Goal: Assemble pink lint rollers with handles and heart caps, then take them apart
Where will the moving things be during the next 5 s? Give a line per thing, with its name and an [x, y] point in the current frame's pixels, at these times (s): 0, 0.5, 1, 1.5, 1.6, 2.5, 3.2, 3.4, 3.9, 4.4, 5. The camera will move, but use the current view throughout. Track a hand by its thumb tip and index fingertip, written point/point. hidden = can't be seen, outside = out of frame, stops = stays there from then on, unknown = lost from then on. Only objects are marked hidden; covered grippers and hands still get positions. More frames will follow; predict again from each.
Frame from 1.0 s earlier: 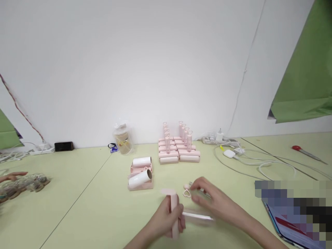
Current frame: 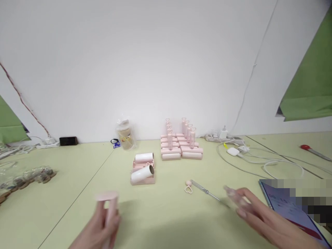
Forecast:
pink lint roller frame: [154, 209] [145, 209] [147, 194] [144, 193] [144, 191] [149, 162] [148, 165] stops
clear roller handle: [160, 200] [145, 196] [149, 187] [146, 187] [145, 185] [150, 159] stops
pink heart cap: [189, 187] [189, 187] [177, 181] [143, 189] [143, 190] [149, 162] [150, 167] stops
clear-handled screwdriver: [209, 193] [209, 193] [209, 193] [209, 193] [209, 193] [209, 193] [209, 193] [209, 193] [209, 193] [207, 186] [217, 207]
white lint roll: [142, 174] [142, 174] [142, 174] [142, 172] [143, 171] [146, 151] stops
white lint roll: [144, 158] [144, 158] [144, 158] [144, 158] [144, 158] [145, 142] stops
translucent pink roller cover: [144, 181] [144, 181] [144, 181] [143, 180] [144, 180] [148, 156] stops
pink lint roller frame: [192, 150] [192, 150] [192, 150] [192, 150] [192, 150] [190, 151] [185, 197] [185, 195] [183, 206] [180, 216] [183, 216]
white lint roll: [192, 155] [192, 155] [192, 155] [192, 155] [192, 155] [189, 156] [181, 205] [182, 204] [172, 196] [172, 207] [175, 209]
translucent pink roller cover: [192, 158] [192, 158] [192, 158] [192, 158] [192, 158] [189, 158] [184, 210] [186, 209] [182, 203] [176, 196] [176, 196]
clear roller handle: [192, 140] [192, 140] [192, 140] [192, 140] [192, 140] [191, 142] [186, 188] [190, 189] [213, 237] [205, 234] [204, 230]
pink heart cap: [193, 129] [193, 129] [193, 129] [193, 129] [193, 129] [192, 132] [188, 174] [194, 177] hidden hidden [229, 243]

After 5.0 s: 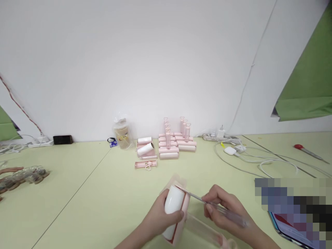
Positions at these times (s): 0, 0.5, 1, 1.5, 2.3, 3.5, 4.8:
clear-handled screwdriver: [215, 207] [207, 214] [225, 212] [229, 206] [207, 205] [215, 177] [168, 165]
pink lint roller frame: [182, 216] [198, 221] [213, 205] [209, 203] stops
white lint roll: [173, 209] [186, 212] [200, 198] [173, 177] [167, 187] [172, 177] [170, 170]
clear roller handle: [203, 231] hidden hidden hidden [236, 221] stops
pink heart cap: [228, 243] hidden hidden hidden [264, 239] stops
left hand: [181, 215]/[180, 197] [197, 218]/[189, 202] [206, 193]/[194, 187] [180, 177]/[173, 174] [168, 194]/[166, 188] [176, 186]/[172, 173] [177, 174]/[169, 162]
right hand: [206, 205]/[207, 207] [213, 226]/[197, 218] [225, 212]/[213, 207] [218, 200]/[221, 210] [194, 197]/[196, 210] [210, 162]/[209, 176] [170, 194]/[169, 174]

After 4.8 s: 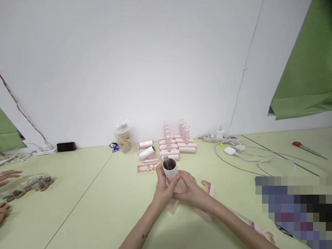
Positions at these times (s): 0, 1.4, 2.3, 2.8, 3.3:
clear-handled screwdriver: [170, 167] [219, 163] [213, 208] hidden hidden
pink lint roller frame: [209, 197] [209, 197] [190, 201] [161, 208] [130, 216]
white lint roll: [171, 171] [175, 187] [148, 170] stops
translucent pink roller cover: [174, 203] [181, 192] [149, 176] stops
clear roller handle: [239, 216] [239, 216] [205, 205] hidden hidden
left hand: [178, 175]/[170, 164] [182, 193]/[175, 176] [181, 188]/[179, 182] unknown
right hand: [173, 195]/[171, 176] [212, 167]/[207, 170] [218, 213]/[209, 207] unknown

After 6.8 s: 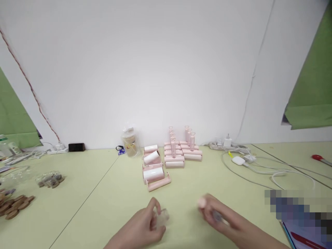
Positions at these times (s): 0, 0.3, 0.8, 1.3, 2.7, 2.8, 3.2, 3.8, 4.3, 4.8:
clear-handled screwdriver: hidden [178, 180] [218, 206] [222, 195] [216, 203] [214, 201] [244, 191] [299, 236] outside outside
clear roller handle: [161, 219] [169, 204] [160, 193] [158, 191] [149, 191] stops
pink roller frame with clear handle and heart cap: [174, 157] [174, 157] [174, 157] [174, 157] [202, 205] [201, 204] [209, 183] [203, 247] outside outside
white lint roll: [175, 164] [175, 164] [175, 164] [175, 164] [204, 215] [198, 214] [191, 186] [189, 240] [191, 244] [189, 248]
translucent pink roller cover: [175, 167] [175, 167] [175, 167] [175, 167] [203, 220] [202, 220] [192, 200] [188, 198] stops
left hand: [158, 228]/[158, 219] [167, 206]/[169, 204] [156, 196]/[161, 188] [153, 192]/[154, 187] [196, 222]/[183, 191] [195, 220]/[185, 193] [187, 206]/[178, 182] outside/[201, 225] outside/[205, 229] outside/[209, 240]

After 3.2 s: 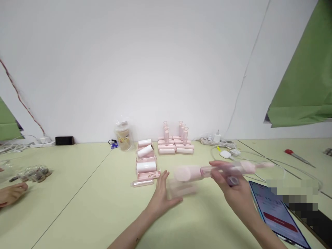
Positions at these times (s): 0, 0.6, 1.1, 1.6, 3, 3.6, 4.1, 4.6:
clear-handled screwdriver: [229, 178] [270, 213] [227, 228] [209, 229] hidden [198, 173] [194, 172] [192, 172]
pink roller frame with clear handle and heart cap: [200, 172] [192, 228] [192, 232] [190, 241] [214, 196] [209, 193] stops
white lint roll: [183, 176] [179, 224] [180, 227] [178, 230] [168, 204] [181, 179] stops
left hand: [178, 195]/[170, 174] [195, 234]/[190, 211] [198, 232]/[193, 214] [195, 234]/[196, 223] [173, 189]/[173, 192] [183, 185]/[179, 177] [181, 187]/[177, 177] [180, 187]/[178, 178]
right hand: [211, 172]/[209, 169] [243, 187]/[251, 208] [214, 217]/[214, 231] [187, 224]/[199, 232] [223, 203]/[220, 202] [191, 176]/[187, 172] [186, 177]/[181, 173] [188, 181]/[182, 177]

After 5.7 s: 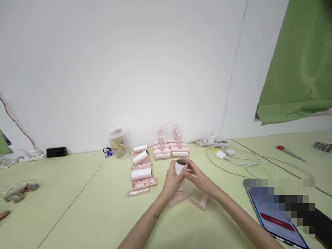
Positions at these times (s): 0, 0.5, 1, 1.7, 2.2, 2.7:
clear-handled screwdriver: [186, 168] [174, 172] [203, 156] [224, 194] [201, 215] [221, 178]
pink roller frame with clear handle and heart cap: [205, 199] [205, 199] [205, 199] [207, 197] [176, 215] [172, 213]
white lint roll: [181, 169] [163, 160] [182, 183] [147, 190] [144, 195] [144, 195]
translucent pink roller cover: [181, 196] [181, 196] [185, 193] [150, 201] [145, 203] [145, 203]
left hand: [186, 167]/[183, 163] [170, 158]/[167, 156] [186, 188]/[183, 178] [147, 200]/[152, 179] [186, 210]/[175, 199] [177, 204]/[175, 206]
right hand: [182, 171]/[178, 160] [176, 179]/[176, 182] [202, 158]/[201, 160] [222, 204]/[224, 199] [198, 216]/[196, 213] [222, 172]/[215, 177]

